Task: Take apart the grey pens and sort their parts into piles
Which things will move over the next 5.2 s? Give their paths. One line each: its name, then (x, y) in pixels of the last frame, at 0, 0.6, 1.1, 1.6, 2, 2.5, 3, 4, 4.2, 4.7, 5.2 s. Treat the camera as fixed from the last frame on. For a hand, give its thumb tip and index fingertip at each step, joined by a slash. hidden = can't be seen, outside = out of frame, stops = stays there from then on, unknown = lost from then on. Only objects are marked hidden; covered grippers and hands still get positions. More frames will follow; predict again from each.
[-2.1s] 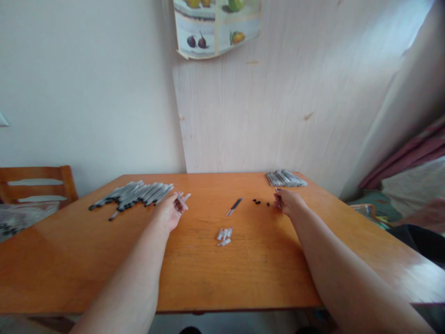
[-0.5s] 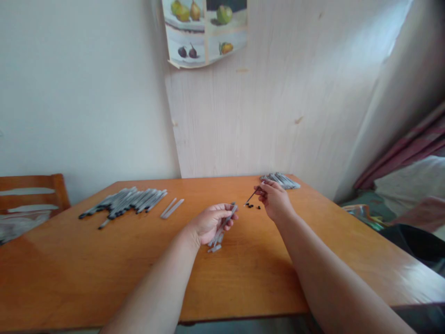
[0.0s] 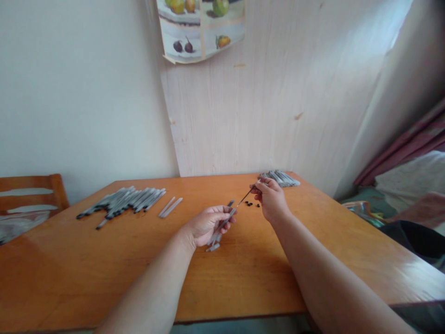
thin black ink refill: (250, 192) (246, 193) (234, 201) (223, 212) hidden hidden hidden hidden hidden hidden hidden
small black end plug: (258, 205) (258, 205) (258, 205) (258, 205) (258, 205) (258, 205) (255, 205) (230, 201) (230, 201) (229, 203) (229, 205)
left hand: (232, 217)/(235, 213) (231, 217)/(235, 213) (230, 214)/(231, 210) (227, 210)/(229, 207) (226, 210)/(229, 206) (225, 210)/(228, 206) (225, 211)/(228, 207) (227, 214)/(231, 210) (227, 214)/(231, 210) (228, 215)/(231, 211) (229, 216)/(231, 213)
right hand: (256, 182)/(259, 179) (251, 184)/(253, 182) (241, 192)/(241, 191) (233, 201)/(230, 204) (243, 193)/(240, 193) (261, 201)/(260, 201) (260, 204)/(259, 204) (235, 202)/(236, 204) (235, 202)/(235, 205) (234, 204)/(233, 206) (234, 206)/(234, 208)

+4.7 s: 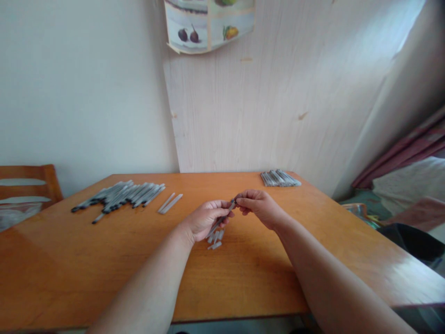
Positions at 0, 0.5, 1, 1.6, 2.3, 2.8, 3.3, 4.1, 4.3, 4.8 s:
left hand: (230, 212)/(234, 209) (232, 214)/(234, 211) (233, 213)/(235, 212) (234, 216)/(236, 213) (233, 215)/(232, 210) (233, 214)/(231, 209) (234, 214)/(232, 210) (235, 213)/(231, 215) (232, 208)/(234, 218) (235, 212)/(231, 215)
right hand: (238, 202)/(236, 204) (237, 204)/(236, 206) (236, 203)/(240, 209) (235, 198)/(242, 213) (234, 201)/(242, 212) (237, 202)/(241, 209) (236, 200)/(243, 211) (238, 197)/(245, 207) stops

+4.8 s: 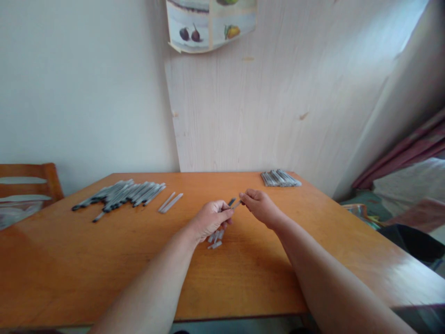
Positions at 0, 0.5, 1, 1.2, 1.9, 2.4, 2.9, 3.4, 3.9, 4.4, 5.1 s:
translucent grey pen barrel: (225, 219) (224, 218) (223, 218) (222, 219) (214, 198) (206, 195) (206, 194) (205, 193) (208, 195) stops
small black end plug: (241, 200) (240, 195) (239, 197) (238, 197) (218, 180) (204, 176) (201, 176) (193, 178) (196, 179) stops
clear pen cap: (216, 245) (216, 245) (216, 245) (216, 245) (216, 245) (214, 246) (216, 247) (222, 219) (223, 216) (225, 212) (226, 208)
left hand: (236, 212)/(231, 215) (233, 207)/(234, 214) (235, 210)/(231, 214) (236, 211)/(231, 213) (219, 196)/(220, 198) (210, 192)/(210, 192) (210, 191)/(209, 192) (210, 190)/(207, 191) (213, 190)/(210, 192) (216, 192)/(214, 193) (217, 192)/(214, 194)
right hand: (240, 194)/(244, 205) (242, 193)/(243, 199) (240, 194)/(245, 201) (240, 194)/(245, 201) (230, 213)/(231, 215) (221, 250)/(217, 248) (224, 248)/(223, 250) (221, 219)/(222, 220) (222, 215)/(223, 218) (224, 212)/(226, 216) (225, 208)/(226, 213)

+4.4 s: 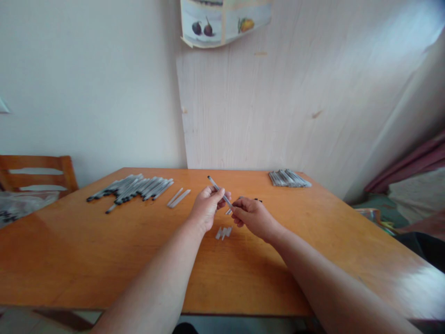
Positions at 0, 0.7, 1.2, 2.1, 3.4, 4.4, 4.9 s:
translucent grey pen barrel: (222, 194) (220, 192) (221, 193) (218, 194) hidden (284, 175) (283, 175)

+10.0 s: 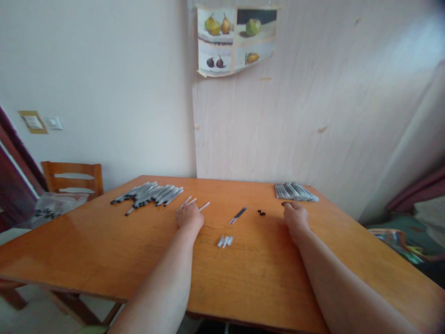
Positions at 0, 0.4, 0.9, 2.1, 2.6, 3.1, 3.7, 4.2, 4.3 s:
translucent grey pen barrel: (201, 209) (206, 203) (212, 201) (217, 204) (226, 223) (233, 234) stops
thin black ink refill: (239, 215) (239, 215) (239, 215) (249, 217) (261, 219) (261, 204) (262, 201) (254, 204) (252, 205)
left hand: (196, 212)/(195, 209) (206, 203)/(206, 202) (213, 199)/(211, 199) (212, 194)/(212, 200) (228, 204)/(235, 208) (242, 216)/(249, 224) stops

